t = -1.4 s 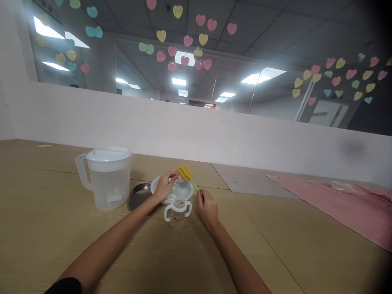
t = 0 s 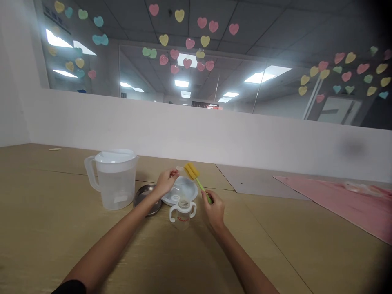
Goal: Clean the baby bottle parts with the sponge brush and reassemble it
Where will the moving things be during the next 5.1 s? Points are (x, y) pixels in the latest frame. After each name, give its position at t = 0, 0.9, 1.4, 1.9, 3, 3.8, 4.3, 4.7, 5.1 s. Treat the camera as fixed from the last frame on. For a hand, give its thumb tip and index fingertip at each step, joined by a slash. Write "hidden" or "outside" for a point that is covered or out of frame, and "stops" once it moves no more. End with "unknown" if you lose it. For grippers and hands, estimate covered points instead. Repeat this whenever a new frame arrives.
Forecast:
yellow sponge brush with green handle: (197, 179) (191, 186) (192, 183) (191, 185) (193, 183) (191, 187) (191, 189) (188, 186) (193, 182)
clear nipple with weighted straw: (179, 171) (182, 171) (160, 174) (147, 194) (140, 194) stops
clear bottle cap: hidden (173, 189) (173, 189) (173, 189) (174, 174) (182, 176) (180, 177) (172, 168) (152, 179)
left hand: (179, 172)/(180, 175) (179, 169)/(178, 169) (157, 174)/(157, 172) (160, 183)/(157, 183) (176, 176)/(175, 168) (188, 183)/(187, 170) (186, 173)/(178, 177) (174, 171)/(174, 162) (151, 180)/(155, 172)
right hand: (204, 191)/(203, 192) (198, 196)/(197, 195) (200, 194)/(199, 194) (199, 195)/(198, 195) (200, 194)/(199, 195) (199, 199)/(198, 196) (199, 200)/(197, 197) (197, 198)/(196, 196) (202, 195)/(199, 193)

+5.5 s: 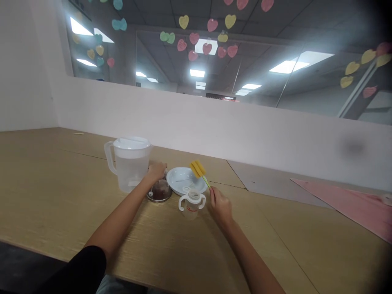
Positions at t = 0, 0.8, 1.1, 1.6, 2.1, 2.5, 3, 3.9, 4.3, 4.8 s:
left hand: (163, 176)/(166, 168) (164, 178)/(167, 172) (165, 175)/(167, 170) (193, 185)/(189, 191) (195, 186)/(188, 191) (188, 182)/(190, 180) (189, 166)/(191, 164) (192, 168)/(191, 166) (192, 168)/(188, 169) (190, 168)/(185, 168)

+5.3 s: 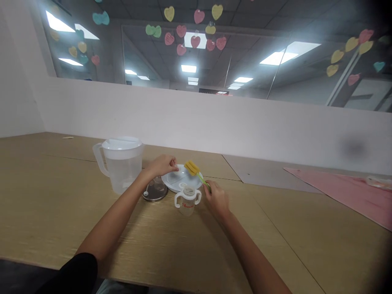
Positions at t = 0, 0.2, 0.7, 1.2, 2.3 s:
white bottle collar ring: (182, 185) (182, 185) (182, 185) (182, 185) (181, 161)
left hand: (178, 168)/(175, 166) (158, 177)/(160, 175) (158, 184)/(160, 180) (179, 185)/(184, 186) (183, 158)/(181, 163)

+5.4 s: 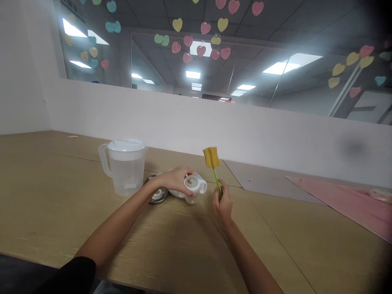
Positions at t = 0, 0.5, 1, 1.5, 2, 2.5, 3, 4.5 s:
yellow sponge brush with green handle: (214, 170) (194, 177) (195, 181) (194, 179) (215, 177) (206, 193) (205, 195) hidden
baby bottle with white handles: (192, 189) (173, 167) (179, 170) (180, 168) (169, 161) (191, 187) (191, 200) (191, 206)
thin wire straw brush: hidden (182, 183) (182, 183) (182, 183) (182, 183) hidden hidden (202, 184)
left hand: (192, 195)/(194, 181) (180, 171)/(184, 160) (182, 173)/(192, 168) (183, 172)/(194, 166) (174, 165)/(183, 160) (197, 187)/(198, 174) (195, 210)/(201, 191) (194, 184)/(195, 185)
right hand: (217, 189)/(217, 180) (208, 192)/(202, 184) (205, 194)/(201, 186) (207, 192)/(203, 187) (222, 189)/(221, 192) (210, 198)/(210, 202) (206, 199)/(208, 203) (206, 188)/(203, 185)

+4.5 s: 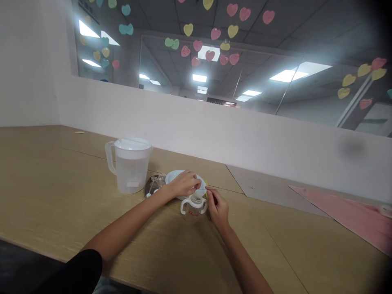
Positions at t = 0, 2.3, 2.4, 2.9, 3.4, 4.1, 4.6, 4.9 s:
clear nipple with weighted straw: (154, 180) hidden (185, 179) (187, 180) (187, 180) (194, 185) stops
thin wire straw brush: (205, 188) (194, 190) (192, 191) (194, 192) (195, 192) stops
right hand: (208, 192)/(205, 189) (202, 212)/(195, 209) (201, 215)/(193, 212) (201, 211)/(195, 209) (203, 210)/(197, 207) (207, 201)/(200, 196) (200, 202)/(195, 199) (202, 204)/(195, 199)

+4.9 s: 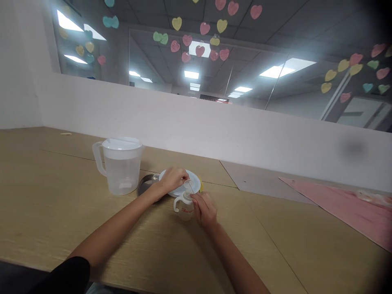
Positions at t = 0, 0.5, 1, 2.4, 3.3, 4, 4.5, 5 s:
clear nipple with weighted straw: (186, 181) (192, 185) (189, 182) (180, 177) (200, 178) (190, 196) stops
white bottle collar ring: (153, 195) (153, 195) (153, 195) (153, 195) (153, 195) (153, 195) (153, 195) (151, 182)
thin wire straw brush: (191, 189) (194, 189) (194, 190) (193, 186) hidden hidden (184, 184) (184, 184)
left hand: (184, 179)/(188, 181) (190, 183)/(195, 185) (188, 180)/(190, 180) (183, 178)/(183, 179) (199, 184)/(199, 184) (177, 179)/(180, 179) (154, 189)/(158, 181) (155, 174)/(156, 173)
right hand: (195, 200)/(188, 196) (195, 196)/(190, 193) (200, 197)/(194, 201) (202, 187)/(197, 189) (200, 189)/(195, 189) (202, 187)/(201, 187) (203, 188)/(204, 181) (210, 187)/(209, 182)

